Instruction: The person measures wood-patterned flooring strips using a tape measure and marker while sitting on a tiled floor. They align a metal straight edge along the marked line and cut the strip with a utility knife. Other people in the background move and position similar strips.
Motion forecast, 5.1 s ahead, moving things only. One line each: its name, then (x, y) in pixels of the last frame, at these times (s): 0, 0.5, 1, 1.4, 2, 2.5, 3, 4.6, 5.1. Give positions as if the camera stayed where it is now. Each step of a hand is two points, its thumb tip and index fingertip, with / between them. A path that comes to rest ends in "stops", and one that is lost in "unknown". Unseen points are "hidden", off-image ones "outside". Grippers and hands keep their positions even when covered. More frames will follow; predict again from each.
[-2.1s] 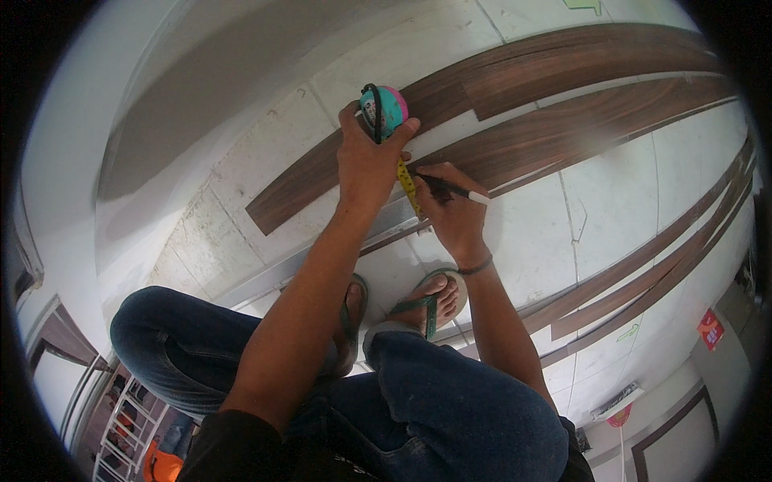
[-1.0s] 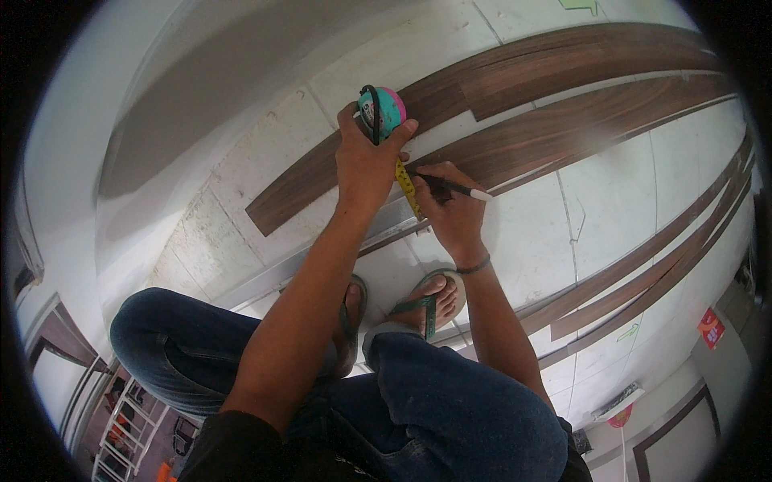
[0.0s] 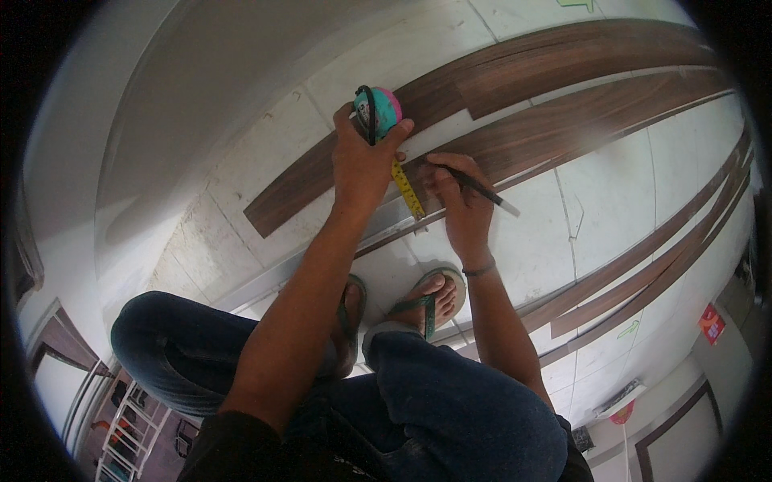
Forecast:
pink and teal tape measure: (378, 113) (375, 114) (371, 115) (354, 117) (416, 98) hidden hidden hidden hidden
black marker pen: (475, 186) (508, 223) (464, 212) (507, 218) (557, 283) (628, 422) outside hidden hidden
left hand: (410, 122)/(362, 111) (408, 123)/(359, 113) (404, 123)/(350, 112) (390, 124)/(336, 118) (473, 150)/(411, 81) unknown
right hand: (437, 171)/(431, 163) (499, 191)/(500, 189) (444, 192)/(452, 188) (490, 189)/(499, 192) (546, 250)/(559, 245) (425, 478)/(428, 472) outside unknown

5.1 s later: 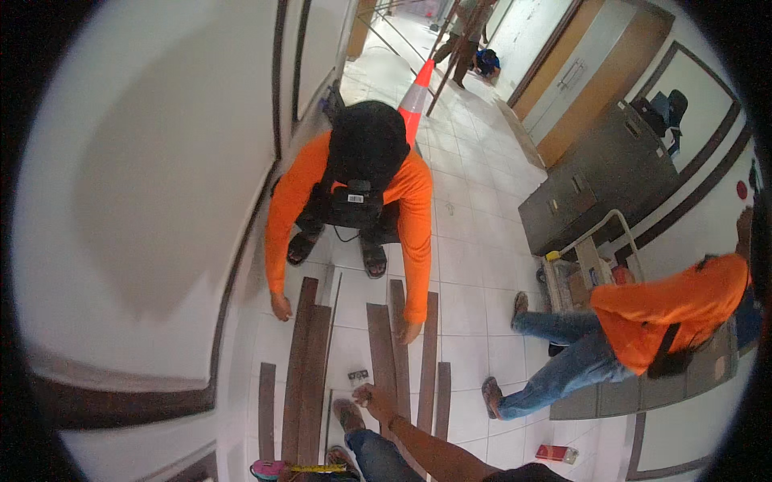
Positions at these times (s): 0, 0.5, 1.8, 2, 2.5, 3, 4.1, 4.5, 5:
pink and teal tape measure: (268, 470) (249, 393) (281, 341) (284, 339) (276, 338) stops
black marker pen: (361, 396) (322, 329) (319, 371) (318, 377) (318, 377) (317, 376) (314, 331) stops
left hand: (286, 467)/(290, 469) (272, 396)/(265, 388) (294, 340)/(284, 339) (297, 338)/(285, 336) (288, 335)/(277, 336) stops
right hand: (359, 396)/(354, 393) (312, 329)/(319, 326) (311, 375)/(317, 371) (310, 382)/(316, 378) (310, 382)/(316, 376) (309, 382)/(315, 376) (303, 337)/(302, 336) stops

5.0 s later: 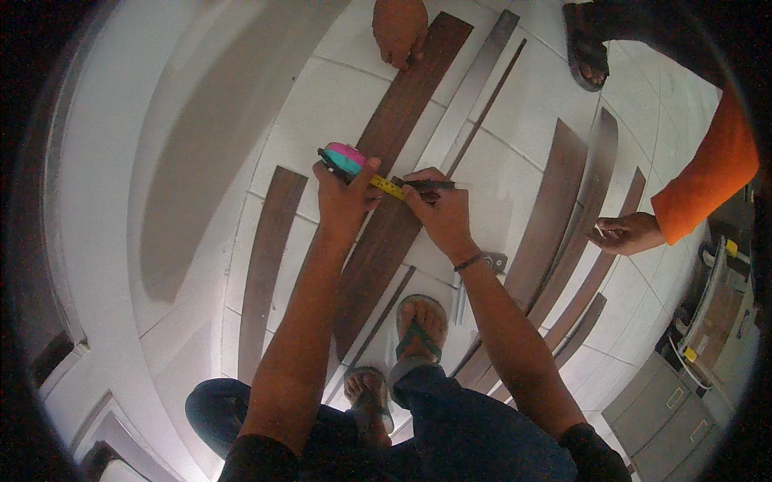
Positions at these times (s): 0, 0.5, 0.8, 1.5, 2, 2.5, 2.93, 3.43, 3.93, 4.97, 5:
pink and teal tape measure: (345, 159) (345, 161) (345, 160) (346, 168) (391, 278) outside hidden hidden hidden outside outside
black marker pen: (432, 184) (433, 186) (433, 186) (460, 220) (484, 310) (544, 436) outside outside outside outside outside
left hand: (377, 160)/(343, 160) (377, 160)/(346, 162) (376, 160)/(346, 162) (375, 172)/(343, 163) (456, 287)/(428, 249) (477, 390)/(458, 354) outside outside outside outside outside
right hand: (406, 191)/(409, 183) (407, 188)/(410, 182) (407, 188)/(410, 183) (445, 199)/(440, 191) (484, 286)/(480, 280) (537, 404)/(538, 401) outside outside outside outside outside

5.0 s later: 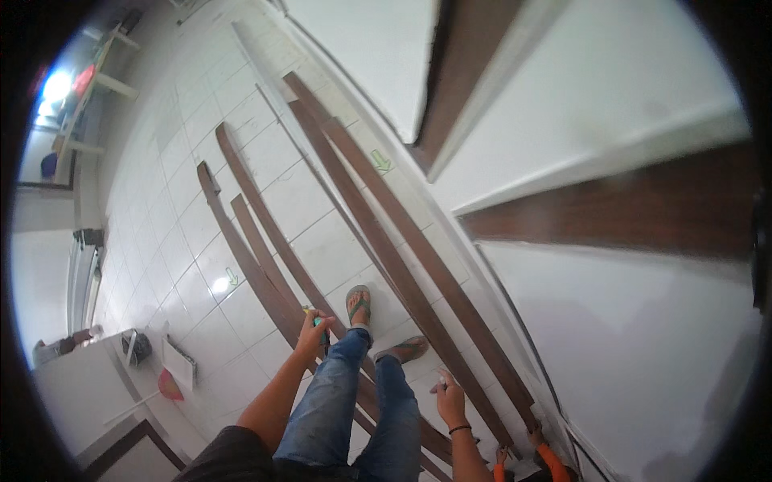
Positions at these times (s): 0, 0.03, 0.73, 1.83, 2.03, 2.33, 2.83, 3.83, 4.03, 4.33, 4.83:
pink and teal tape measure: (320, 328) (318, 324) (305, 293) (323, 242) stops
black marker pen: (439, 386) (440, 382) (373, 284) hidden hidden hidden hidden hidden hidden hidden hidden
wide wood-patterned strip: (393, 263) (393, 263) (393, 263) (393, 263) (365, 207) (361, 204) (351, 200) (444, 360) stops
left hand: (334, 320)/(329, 319) (332, 321)/(325, 320) (313, 311)/(305, 302) (327, 211)/(319, 212) (345, 190)/(332, 187) (346, 198)/(340, 201) (344, 194)/(345, 196) (349, 208)/(353, 195) (351, 208)/(359, 189) (373, 217)/(371, 199) (376, 233)/(371, 218)
right hand: (438, 383)/(434, 376) (439, 381)/(434, 375) (370, 280)/(371, 279) (387, 243)/(401, 228) (386, 258)/(400, 239) (382, 261)/(398, 237) (378, 270)/(393, 245) (374, 378)/(371, 376) (385, 373)/(382, 371) (432, 406)/(434, 404) (453, 435)/(454, 438)

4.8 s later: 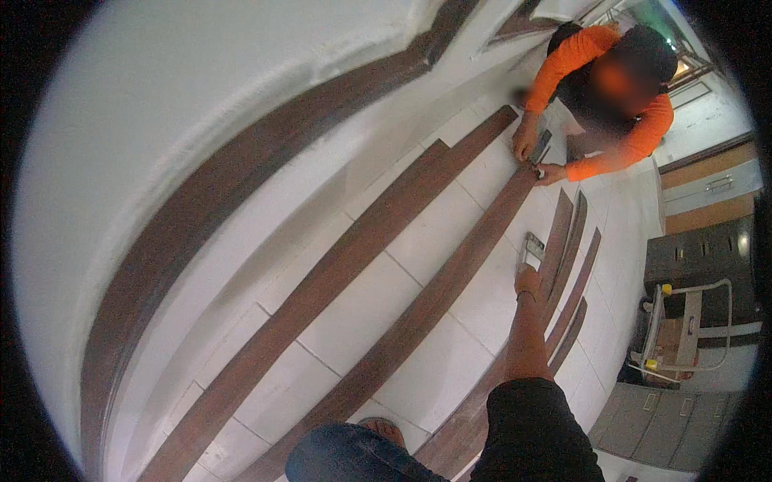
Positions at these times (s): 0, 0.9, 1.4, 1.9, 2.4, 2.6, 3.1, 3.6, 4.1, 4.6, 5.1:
wide wood-patterned strip: (428, 307) (428, 307) (428, 307) (428, 307) (428, 307) (428, 307) outside outside outside stops
metal strip cutter tool: (532, 249) (308, 376) outside hidden hidden hidden outside outside stops
left hand: (216, 479)/(208, 478) outside outside outside outside outside outside outside outside outside outside
right hand: (515, 268)/(519, 263) (343, 396)/(338, 386) outside unknown

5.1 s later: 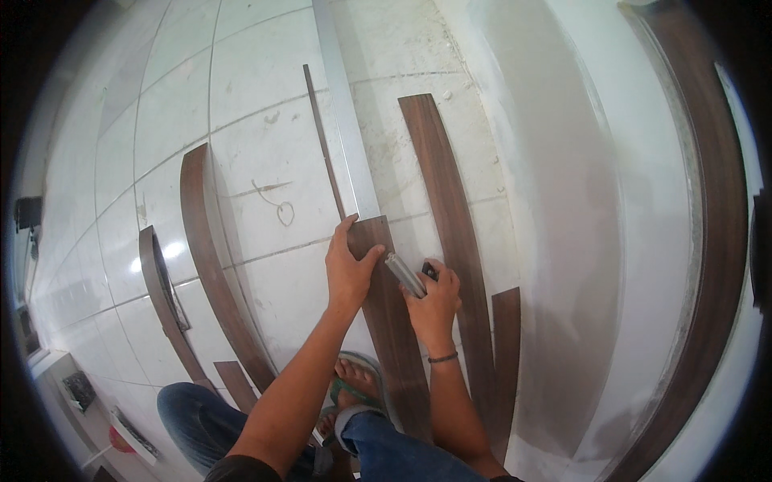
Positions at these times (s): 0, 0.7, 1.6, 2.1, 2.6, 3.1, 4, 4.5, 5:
wide wood-patterned strip: (392, 328) (391, 326) (397, 344) (402, 356) (394, 337) (394, 335) (395, 334) (397, 340) (397, 341)
metal strip cutter tool: (410, 275) (412, 274) (408, 273) (411, 273) (410, 274) (408, 275) (407, 273) (406, 272) (423, 209)
left hand: (380, 249)/(355, 220) (383, 248)/(354, 220) (386, 290)/(385, 262) (401, 334)/(390, 274) (373, 262)/(372, 215) (371, 251)/(373, 217) (371, 251)/(371, 217) (380, 280)/(377, 240) (386, 289)/(376, 238)
right hand: (405, 291)/(415, 277) (407, 290)/(415, 276) (401, 286)/(413, 276) (402, 284)/(417, 275) (401, 286)/(413, 276) (397, 287)/(416, 277) (399, 287)/(412, 276) (400, 287)/(413, 274) (397, 208)/(392, 187)

